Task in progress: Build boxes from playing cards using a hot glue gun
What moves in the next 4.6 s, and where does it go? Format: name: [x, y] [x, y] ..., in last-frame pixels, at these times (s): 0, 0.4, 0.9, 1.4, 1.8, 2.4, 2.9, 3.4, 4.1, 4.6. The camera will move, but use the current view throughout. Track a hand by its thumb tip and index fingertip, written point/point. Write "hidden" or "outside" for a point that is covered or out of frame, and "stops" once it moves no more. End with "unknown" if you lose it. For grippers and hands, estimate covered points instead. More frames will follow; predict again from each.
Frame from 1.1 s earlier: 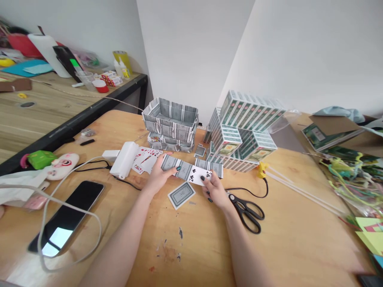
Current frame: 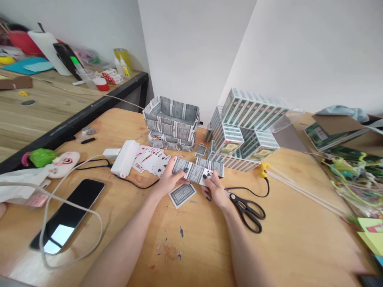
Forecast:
folded strip of playing cards: [187, 170] [187, 169] [186, 168] [188, 169] [189, 168] [188, 169] [191, 167] [186, 175] [183, 179] [194, 180]
clubs number playing card: [205, 175] [206, 175] [207, 173] [208, 176] [207, 173] [207, 174] [213, 167] [207, 169] stops
left hand: [187, 171]/[183, 158] [188, 171]/[183, 159] [189, 171]/[180, 157] [192, 173]/[183, 159] [190, 171]/[180, 158] [190, 171]/[181, 159] [191, 172]/[182, 160] [187, 174]/[185, 171] [170, 162]/[193, 176] [194, 198]/[203, 174]
right hand: [204, 176]/[209, 180] [203, 178]/[207, 177] [216, 170]/[205, 172] [203, 174]/[198, 187] [203, 176]/[203, 181] [202, 178]/[201, 179] [213, 168]/[201, 176] [208, 173]/[206, 180] [207, 176]/[206, 175] [206, 178]/[206, 165]

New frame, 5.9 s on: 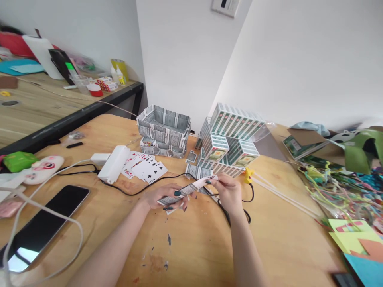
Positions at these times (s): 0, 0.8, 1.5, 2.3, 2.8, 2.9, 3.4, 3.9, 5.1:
folded strip of playing cards: [177, 196] [181, 181] [180, 181] [181, 181] [185, 186] [185, 186] [185, 186] [187, 184] [187, 201]
clubs number playing card: [202, 183] [207, 175] [208, 175] [201, 180] [204, 184] [204, 184] [202, 184] [201, 178] [187, 178]
left hand: [179, 195]/[194, 200] [179, 188]/[183, 169] [177, 189]/[181, 170] [177, 189]/[182, 170] [182, 192]/[189, 173] [182, 193]/[189, 173] [182, 193]/[189, 173] [185, 191]/[189, 172] [182, 183]/[178, 183]
right hand: [210, 179]/[210, 183] [211, 176]/[213, 171] [212, 177]/[213, 172] [206, 181]/[203, 174] [210, 184]/[204, 179] [210, 185]/[203, 180] [204, 185]/[199, 180] [198, 183]/[198, 176] [188, 184]/[187, 178]

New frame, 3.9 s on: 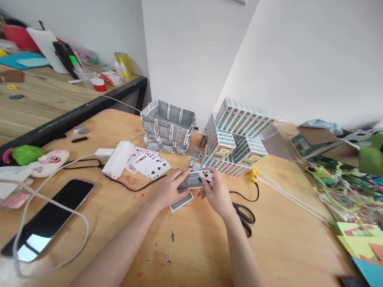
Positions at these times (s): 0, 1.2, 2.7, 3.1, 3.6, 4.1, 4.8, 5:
folded strip of playing cards: [190, 181] [190, 198] [185, 202] [185, 202] [167, 177] stops
clubs number playing card: [205, 176] [191, 176] hidden hidden hidden hidden hidden hidden
left hand: [188, 188]/[192, 169] [186, 180]/[182, 180] [189, 180]/[186, 184] [189, 180]/[185, 186] [161, 160]/[156, 160] [161, 159]/[160, 157] [163, 159]/[162, 158] [166, 159]/[165, 158]
right hand: [202, 181]/[202, 174] [192, 181]/[191, 176] [194, 181]/[193, 185] [194, 181]/[195, 187] [196, 178]/[190, 184] [180, 198]/[181, 186] [191, 183]/[190, 187] [189, 185]/[189, 184]

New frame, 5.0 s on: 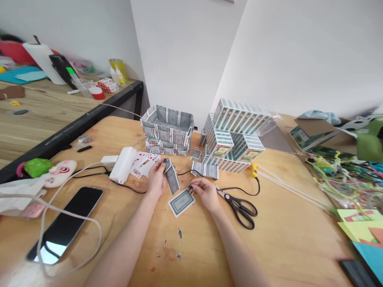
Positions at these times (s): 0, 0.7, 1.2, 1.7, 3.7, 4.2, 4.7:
folded strip of playing cards: [172, 177] [167, 175] [158, 171] hidden hidden [142, 162] [152, 163]
open box made of playing cards: [167, 126] [167, 126] [168, 132] [176, 218] [177, 222] [160, 126] [168, 129]
left hand: [168, 161]/[167, 160] [162, 158]/[161, 157] [153, 157]/[152, 156] unknown
right hand: [192, 185]/[192, 184] [187, 153]/[190, 142] [186, 146]/[186, 140] [212, 229]/[209, 228] [196, 186]/[191, 189] [197, 130]/[193, 137] [168, 143]/[172, 125]

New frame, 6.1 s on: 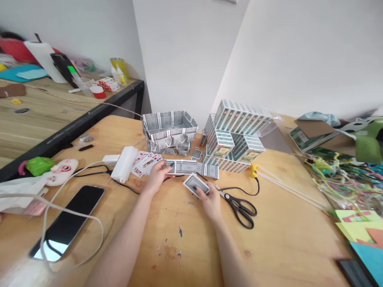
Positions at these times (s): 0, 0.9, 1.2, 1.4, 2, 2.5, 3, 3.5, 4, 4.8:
folded strip of playing cards: [181, 167] [183, 168] [183, 169] [183, 168] [182, 171] [182, 171] [180, 171] [182, 172] [182, 174] [183, 175]
queen playing card: [196, 187] [207, 179] [209, 179] [209, 178] [210, 179] [207, 179] [207, 179] [202, 184] stops
right hand: [197, 187]/[200, 188] [207, 183]/[213, 177] [210, 181]/[214, 181] [209, 181]/[214, 181] [211, 181]/[216, 181] [210, 182]/[214, 181] [209, 183]/[213, 182] [203, 186]/[203, 180] stops

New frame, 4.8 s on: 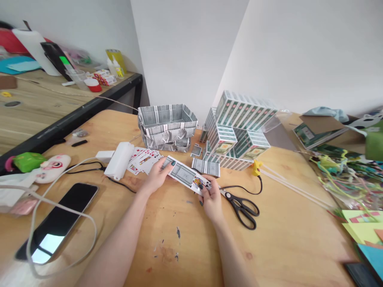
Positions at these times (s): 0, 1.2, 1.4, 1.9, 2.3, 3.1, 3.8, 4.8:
folded strip of playing cards: [181, 173] [184, 178] [186, 177] [186, 178] [186, 179] [187, 178] [188, 178] [189, 181]
queen playing card: [200, 185] [205, 185] [208, 181] [206, 181] [207, 181] [204, 178] [206, 181] [203, 184]
left hand: [176, 165]/[175, 165] [183, 179]/[184, 178] [185, 178]/[185, 177] [187, 179]/[187, 176] [187, 180]/[188, 177] [188, 180]/[190, 178] [190, 177]/[191, 175] [195, 182]/[194, 177]
right hand: [201, 185]/[202, 180] [203, 182]/[209, 175] [205, 181]/[206, 182] [202, 181]/[202, 183] [203, 180]/[202, 185] [190, 193]/[207, 173] [205, 182]/[195, 185] [205, 182]/[195, 174]

